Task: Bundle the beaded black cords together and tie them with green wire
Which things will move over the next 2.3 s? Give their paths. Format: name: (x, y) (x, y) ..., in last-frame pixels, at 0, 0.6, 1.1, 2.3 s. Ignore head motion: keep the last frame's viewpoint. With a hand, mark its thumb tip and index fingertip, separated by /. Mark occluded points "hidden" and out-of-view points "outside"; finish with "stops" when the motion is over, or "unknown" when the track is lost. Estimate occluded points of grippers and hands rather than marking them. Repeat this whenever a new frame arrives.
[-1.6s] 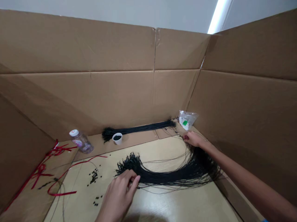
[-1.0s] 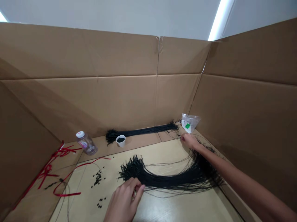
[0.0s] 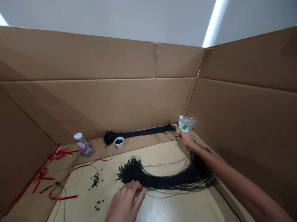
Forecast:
left hand: (144, 188)/(142, 198) (142, 190)/(141, 199) (141, 195)/(139, 204) (153, 164)/(150, 155)

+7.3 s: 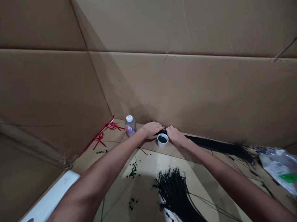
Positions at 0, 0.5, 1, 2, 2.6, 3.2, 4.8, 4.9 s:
straight bundle of beaded black cords: (200, 141) (200, 141) (198, 141) (200, 132) (200, 105) (275, 72) outside outside
right hand: (166, 137)/(165, 132) (167, 136)/(166, 132) (165, 137)/(165, 132) (173, 130)/(174, 126) (203, 108)/(204, 110) (280, 84)/(277, 87) unknown

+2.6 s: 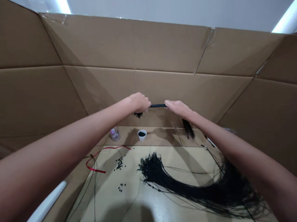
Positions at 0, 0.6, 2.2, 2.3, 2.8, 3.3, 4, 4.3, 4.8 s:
straight bundle of beaded black cords: (162, 105) (185, 85) outside outside outside outside outside outside outside
left hand: (147, 110)/(145, 107) (147, 80)/(145, 82) (135, 194)/(130, 198) (135, 199)/(129, 202) (130, 207)/(124, 211) (132, 200)/(130, 200) (106, 188)/(104, 180) (134, 214)/(136, 208) (130, 219)/outside
right hand: (165, 107)/(167, 108) (193, 90)/(193, 92) outside outside outside (131, 214)/outside (133, 205)/(142, 219) (135, 203)/(143, 215) (136, 208)/(136, 215)

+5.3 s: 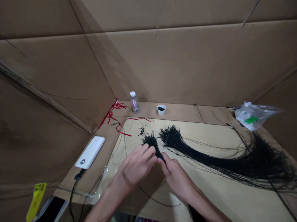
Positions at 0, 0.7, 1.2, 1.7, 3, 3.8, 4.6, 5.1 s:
straight bundle of beaded black cords: (175, 182) (179, 187) (178, 183) (182, 181) (175, 182) (176, 181) (177, 182) (178, 182)
green wire: hidden (155, 169) (158, 162) (162, 156) (153, 154) (159, 153) (160, 151) (163, 150)
left hand: (157, 159)/(154, 164) (158, 167)/(156, 163) (155, 142)/(158, 157) (150, 159)/(160, 170) (145, 159)/(145, 162) (157, 164)/(159, 165) (156, 168)/(157, 176) (136, 190)/(135, 203)
right hand: (160, 160)/(157, 160) (154, 169)/(163, 184) (156, 162)/(163, 176) (160, 153)/(165, 165) (156, 152)/(156, 163) (160, 150)/(159, 158) (158, 152)/(163, 161) (160, 151)/(165, 159)

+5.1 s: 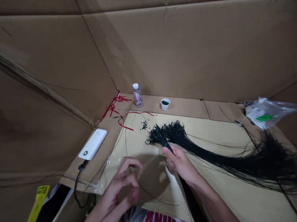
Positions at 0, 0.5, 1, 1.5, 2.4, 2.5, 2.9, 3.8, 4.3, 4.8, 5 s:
straight bundle of beaded black cords: (181, 179) (180, 181) (178, 181) (180, 183) (176, 183) (175, 183) (174, 187) (180, 190) (180, 191) (179, 188) (178, 185)
green wire: (166, 146) (164, 146) (161, 151) (162, 147) (159, 150) hidden hidden hidden hidden hidden hidden
left hand: (137, 185)/(136, 197) (123, 176)/(125, 192) (147, 154)/(150, 151) (146, 168)/(145, 154) (157, 149)/(166, 153) (161, 148)/(169, 152) (159, 145)/(160, 155) (169, 147)/(169, 163) (173, 151)/(175, 168) (166, 146)/(168, 161) (163, 144)/(168, 156)
right hand: (163, 147)/(167, 155) (161, 148)/(166, 156) (160, 150)/(164, 157) (160, 148)/(162, 156) (157, 152)/(158, 161) (157, 152)/(159, 161) (157, 156)/(163, 165) (170, 163)/(176, 178) (173, 166)/(177, 180) (167, 160)/(164, 164) (164, 158)/(161, 163)

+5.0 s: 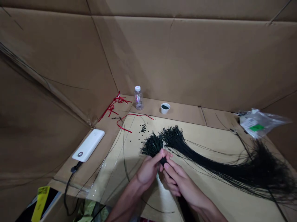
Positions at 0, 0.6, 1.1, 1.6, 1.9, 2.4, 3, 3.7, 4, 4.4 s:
straight bundle of beaded black cords: (178, 191) (174, 188) (174, 186) (177, 183) (177, 183) (177, 184) (165, 180) (167, 176) stops
green wire: hidden hidden (159, 166) (163, 150) (163, 151) (163, 151) (157, 148) (161, 147) stops
left hand: (165, 149)/(168, 160) (161, 150)/(165, 155) (160, 151)/(163, 157) (161, 162)/(158, 161) (158, 162)/(158, 161) (156, 162)/(159, 162) (155, 157)/(155, 157) (153, 154)/(156, 156) (155, 155)/(156, 156) (156, 152)/(154, 151)
right hand: (164, 162)/(160, 168) (156, 157)/(156, 163) (156, 156)/(158, 164) (160, 152)/(159, 158) (160, 154)/(160, 158) (159, 153)/(162, 159) (153, 149)/(154, 154) (157, 148)/(157, 152) (157, 149)/(158, 154) (157, 148)/(159, 155)

